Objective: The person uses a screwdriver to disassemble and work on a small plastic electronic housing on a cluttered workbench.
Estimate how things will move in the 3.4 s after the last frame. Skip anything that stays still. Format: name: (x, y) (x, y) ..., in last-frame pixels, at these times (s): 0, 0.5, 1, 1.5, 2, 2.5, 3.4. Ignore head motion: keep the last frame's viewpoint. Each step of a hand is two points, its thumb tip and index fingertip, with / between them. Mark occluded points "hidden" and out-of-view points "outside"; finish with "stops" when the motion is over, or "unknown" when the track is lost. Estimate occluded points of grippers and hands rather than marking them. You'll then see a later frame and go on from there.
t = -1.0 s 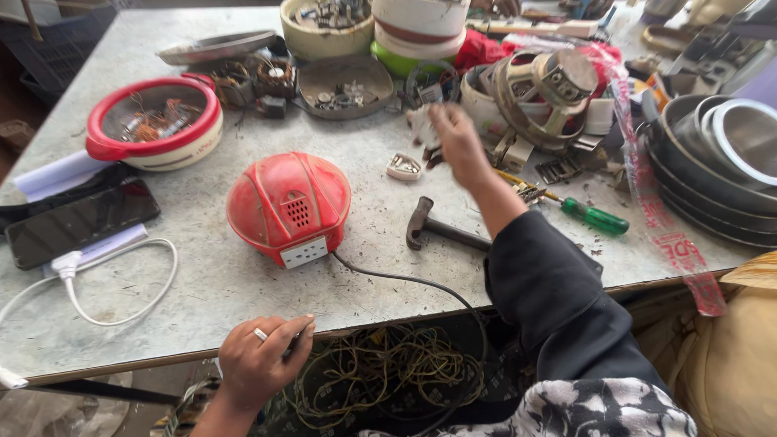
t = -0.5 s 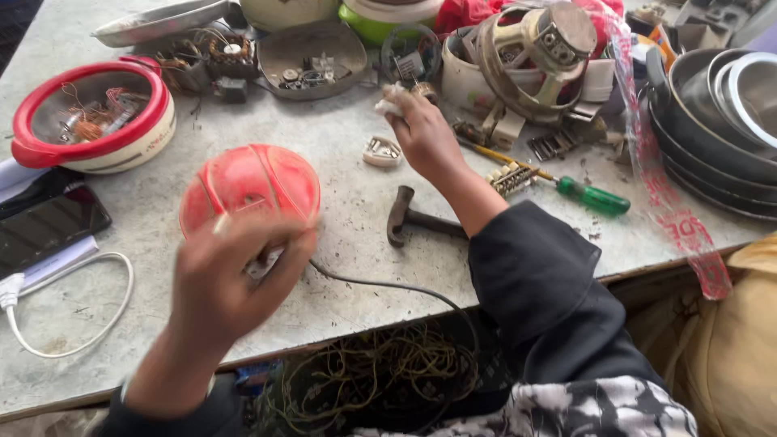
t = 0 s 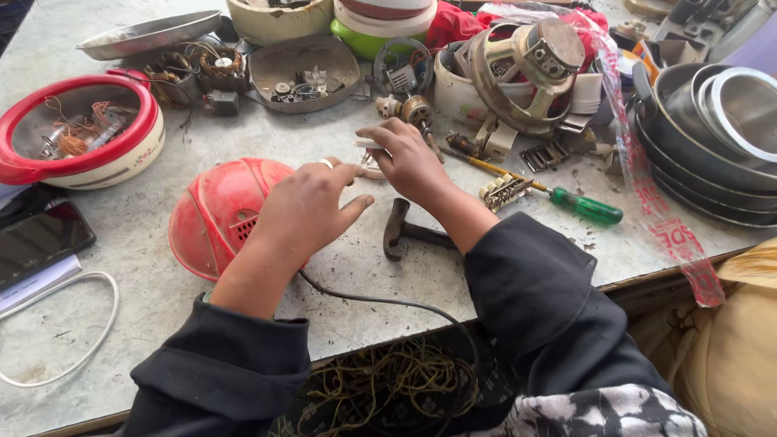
small white plastic housing cover: (369, 143) (370, 151) (372, 158) (373, 161) (374, 163) (368, 163) (355, 162)
left hand: (367, 203)/(358, 175) (368, 212)/(353, 188) (359, 198)/(350, 176) (342, 178)/(337, 157) (346, 179)/(337, 160) stops
right hand: (372, 155)/(361, 136) (369, 171)/(362, 148) (369, 175)/(370, 142) (366, 179)/(366, 149) (370, 185)/(366, 152) (393, 169)/(380, 146) (368, 177)/(371, 156)

